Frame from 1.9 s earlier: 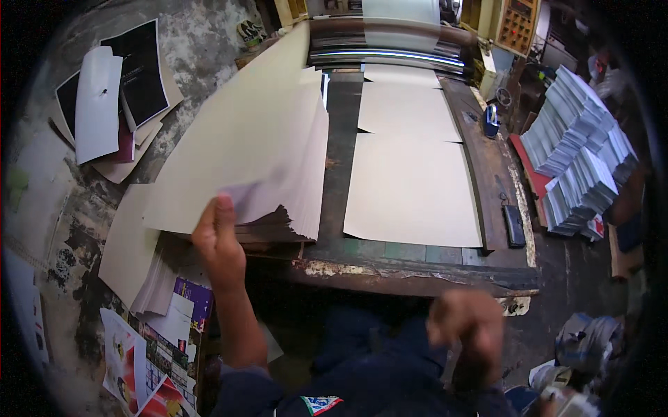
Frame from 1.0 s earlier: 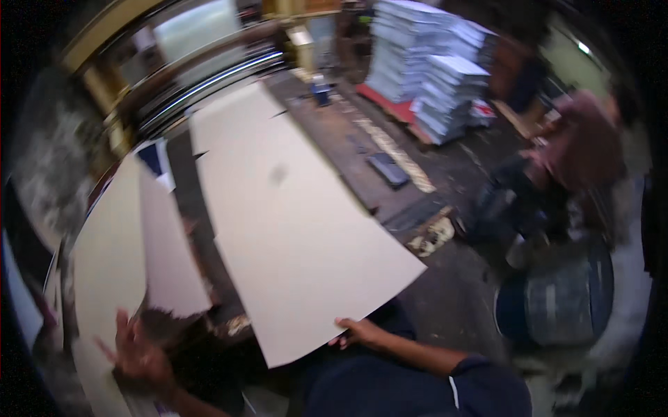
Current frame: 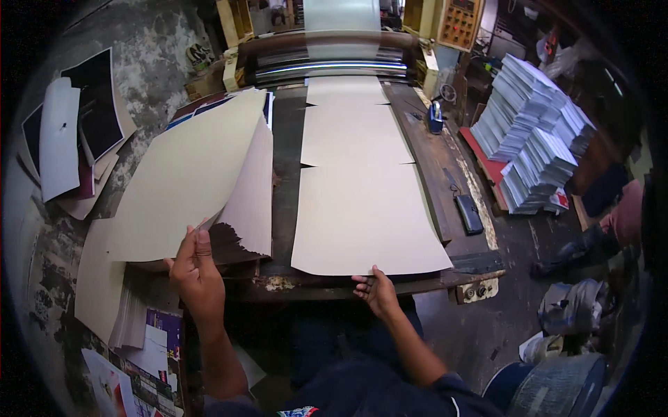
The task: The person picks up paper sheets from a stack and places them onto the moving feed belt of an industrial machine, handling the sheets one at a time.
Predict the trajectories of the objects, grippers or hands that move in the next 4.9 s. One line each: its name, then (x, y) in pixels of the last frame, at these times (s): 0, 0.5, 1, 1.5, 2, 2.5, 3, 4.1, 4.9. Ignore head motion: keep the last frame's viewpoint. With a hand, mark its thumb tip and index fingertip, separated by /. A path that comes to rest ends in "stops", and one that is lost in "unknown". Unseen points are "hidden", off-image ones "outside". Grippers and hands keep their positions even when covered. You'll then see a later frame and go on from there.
cream paper sheet: (363, 219) (320, 83) stops
cream paper sheet: hidden hidden (327, 316) (346, 253) (361, 201) (361, 187) (340, 169) (334, 98) (334, 98)
cream paper sheet: (188, 182) (300, 189) (363, 247) (367, 258) (365, 265) (365, 254) (330, 235) (369, 272) (358, 228)
bundle of cream paper sheets: (204, 190) (204, 190) (204, 190) (204, 190) (204, 190) (204, 190) (204, 190) (204, 190) (194, 175)
left hand: (203, 235)/(204, 225) (283, 296)/(288, 290) (283, 288)/(299, 289) (277, 312)/(293, 314) (282, 318)/(297, 320) (286, 304)/(301, 304) (294, 284)/(297, 277) (220, 224)/(207, 209) (235, 226)/(219, 216)
right hand: (376, 267)/(363, 271) (423, 243)/(386, 236) (393, 309)/(380, 304) (383, 337)/(371, 343) (396, 303)/(381, 307) (400, 285)/(387, 284) (383, 296)/(375, 292) (384, 338)/(372, 341) (385, 294)/(375, 294)

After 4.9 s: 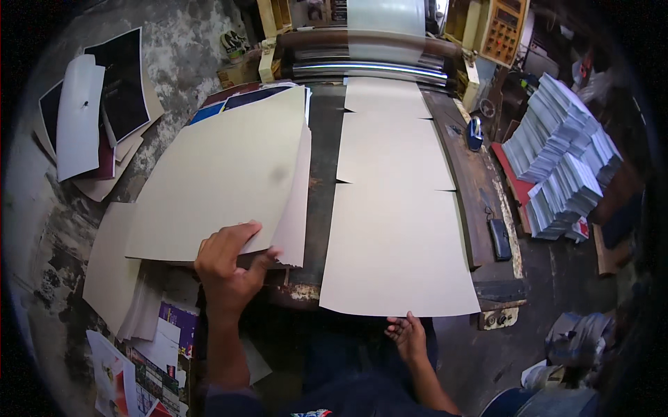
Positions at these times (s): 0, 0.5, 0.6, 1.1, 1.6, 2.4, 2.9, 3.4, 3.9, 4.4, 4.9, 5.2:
cream paper sheet: (397, 248) (437, 118) stops
cream paper sheet: (224, 175) (183, 179) (178, 174) (214, 190) (176, 186) (362, 218) (407, 256) (412, 216) (455, 181) stops
cream paper sheet: hidden hidden hidden hidden hidden (196, 202) (230, 180) (226, 179) (287, 181) (390, 242) (403, 280) (401, 251)
bundle of cream paper sheets: (230, 179) (207, 182) (206, 176) (230, 196) (206, 186) (242, 199) stops
left hand: (274, 242)/(256, 229) (219, 223)/(224, 226) (220, 221)/(228, 225) (269, 228)/(256, 227) (250, 245)/(249, 238) (320, 339)/(314, 293) (261, 250)/(252, 229) (228, 229)/(235, 240) (250, 277)/(262, 267) (310, 330)/(307, 284) (258, 246)/(248, 227) (245, 236)/(244, 235)
right hand: (411, 313)/(400, 311) (350, 164)/(328, 161) (307, 98)/(286, 112) (240, 119)/(252, 93) (375, 213)/(375, 205) (412, 271)/(400, 280) (390, 310)/(376, 314) (393, 258)/(382, 261) (417, 250)/(397, 238) (410, 316)/(399, 319) (393, 335)/(382, 335) (399, 302)/(385, 304)

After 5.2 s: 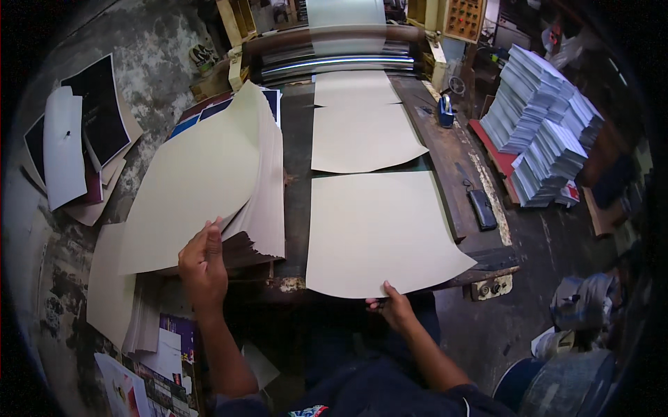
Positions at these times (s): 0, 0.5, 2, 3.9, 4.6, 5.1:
cream paper sheet: (378, 231) (376, 205) (357, 81) stops
cream paper sheet: (196, 186) (184, 181) (384, 266) (352, 83) stops
cream paper sheet: hidden hidden (199, 184) (353, 268) (346, 269) (378, 235)
left hand: (219, 230)/(221, 231) (168, 225)/(188, 223) (213, 231)/(216, 245) outside/(483, 415) outside/(528, 396) (423, 385)/(447, 364)
right hand: (385, 282)/(373, 287) (384, 263)/(380, 260) (386, 328)/(377, 329) (398, 313)/(392, 314) (396, 323)/(384, 329) (390, 287)/(378, 291)

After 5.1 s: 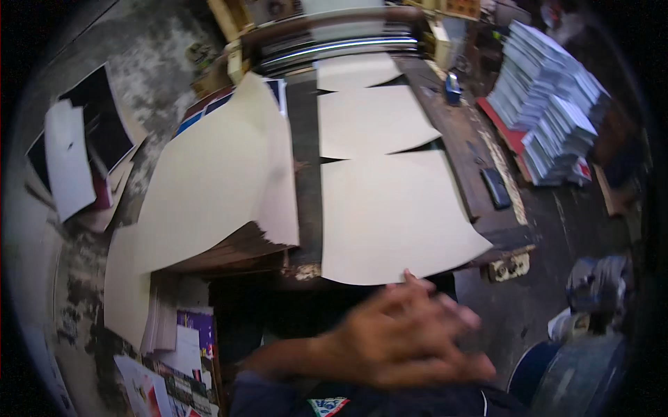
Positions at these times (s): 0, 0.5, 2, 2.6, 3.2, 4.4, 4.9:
cream paper sheet: (391, 217) (347, 44) stops
cream paper sheet: (204, 177) (204, 177) (197, 164) (391, 199) (380, 197) (343, 55) (343, 55)
cream paper sheet: hidden hidden hidden (207, 173) (207, 173) (201, 156) (284, 99)
left hand: (443, 370)/(467, 347) (260, 247)/(241, 202) (176, 215)/(195, 208) (316, 327)/(302, 280) (244, 276)/(209, 239) (195, 240)/(204, 241) (312, 301)/(331, 293)
right hand: (406, 271)/(395, 275) (449, 261)/(447, 254) (508, 236)/(516, 232) (410, 283)/(404, 288) (390, 248)/(379, 256) (401, 206)/(387, 203) (407, 248)/(392, 256)

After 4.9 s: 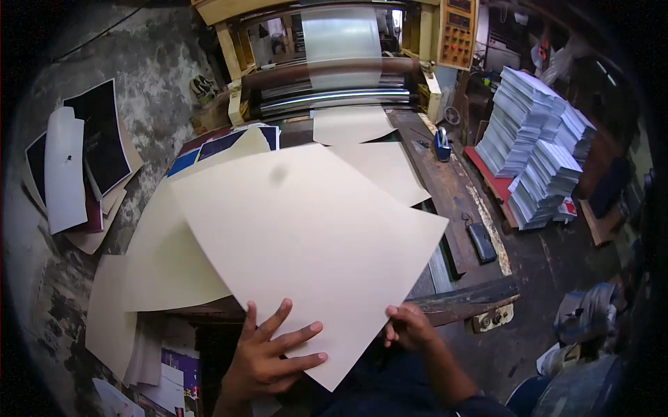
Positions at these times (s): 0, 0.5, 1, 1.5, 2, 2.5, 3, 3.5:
cream paper sheet: (308, 245) (378, 282) (376, 234) (368, 174) stops
cream paper sheet: (167, 255) (167, 255) (204, 224) (195, 211) (361, 248) (380, 292) (376, 246) (397, 231)
cream paper sheet: hidden hidden hidden hidden (197, 228) (198, 229) (197, 233) (262, 231)
left hand: (303, 360)/(322, 354) (239, 296)/(232, 274) (231, 293)/(225, 281) (183, 283)/(196, 285) (274, 331)/(262, 301) (226, 297)/(226, 281) (220, 285)/(220, 286) (249, 327)/(251, 316)
right hand: (395, 309)/(380, 316) (384, 346)/(375, 350) (376, 281)/(367, 286) (371, 261)/(366, 260) (400, 315)/(392, 316) (382, 347)/(374, 350) (389, 289)/(376, 295) (398, 284)/(383, 280)

